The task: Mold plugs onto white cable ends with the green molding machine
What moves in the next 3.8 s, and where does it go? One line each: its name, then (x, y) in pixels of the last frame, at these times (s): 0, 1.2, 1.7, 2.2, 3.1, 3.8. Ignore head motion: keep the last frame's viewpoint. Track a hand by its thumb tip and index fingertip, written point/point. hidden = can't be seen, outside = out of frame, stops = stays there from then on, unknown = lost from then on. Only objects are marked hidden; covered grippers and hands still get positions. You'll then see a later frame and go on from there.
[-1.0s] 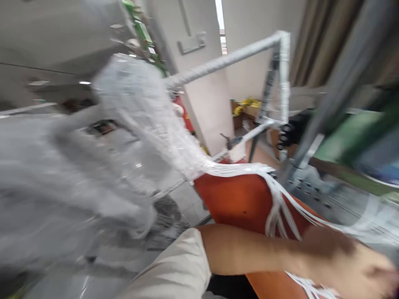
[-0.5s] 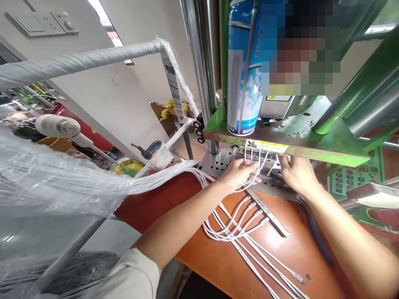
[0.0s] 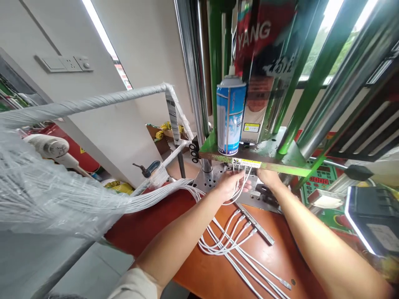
white cable bunch with molded plugs: (240, 183) (244, 227) (245, 242) (251, 233) (258, 228) (266, 240)
left hand: (248, 170)/(248, 178) (246, 230)/(247, 248) (233, 228)/(233, 235) (240, 216)/(245, 215) (250, 218)/(245, 229) (268, 233)/(258, 257)

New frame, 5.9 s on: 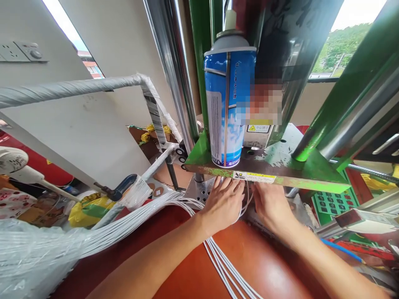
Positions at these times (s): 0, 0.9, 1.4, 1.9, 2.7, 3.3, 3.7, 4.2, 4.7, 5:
bunch of four white cables: (243, 199) (239, 207) stops
bunch of four white cables: (229, 270) (229, 270) (229, 270) (229, 270) outside (249, 251) (249, 252) (251, 261) (248, 264) (251, 255)
metal jig bar: (271, 234) (271, 234) (271, 234) (271, 234) (271, 234) (268, 232) (265, 242) (266, 239) (263, 245) (262, 240)
left hand: (242, 195)/(246, 184) (201, 283)/(209, 226) outside/(168, 283) outside/(169, 281) outside (273, 258)/(265, 265) (268, 255)/(258, 267) (272, 257)/(263, 265) (263, 250)/(260, 264) (261, 249)/(262, 256)
right hand: (254, 185)/(248, 177) (302, 298)/(307, 264) unknown

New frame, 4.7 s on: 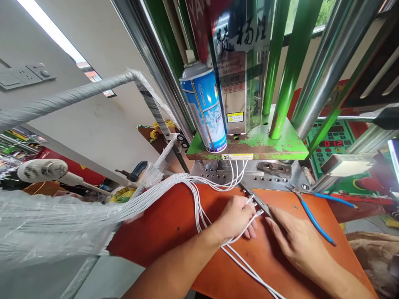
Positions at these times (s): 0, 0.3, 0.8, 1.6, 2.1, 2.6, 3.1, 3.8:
bunch of four white cables: (247, 218) (250, 212) (242, 215) (240, 218) (240, 217) (238, 219) (243, 217) (249, 215)
left hand: (258, 205)/(256, 215) (255, 204)/(257, 210) (249, 193)/(244, 204) (248, 198)/(246, 206) (238, 192)/(240, 200) (238, 197)/(237, 204) (240, 195)/(241, 198) (250, 208)/(247, 215)

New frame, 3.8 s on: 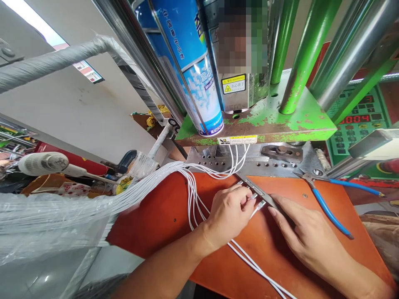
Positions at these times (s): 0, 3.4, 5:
bunch of four white cables: (251, 208) (228, 224) (240, 216)
left hand: (252, 199)/(248, 207) (244, 158)/(252, 171) (242, 240)/(247, 225)
right hand: (273, 212)/(268, 204) (264, 129)/(263, 133) (302, 227)/(293, 213)

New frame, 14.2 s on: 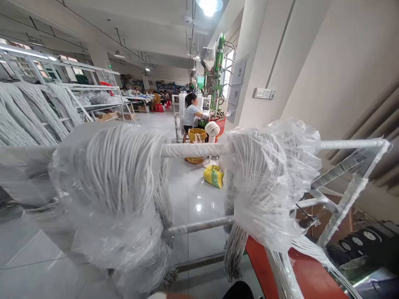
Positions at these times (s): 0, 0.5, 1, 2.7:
large plastic-wrapped white cable bundle: hidden (259, 190) (314, 214) (362, 260)

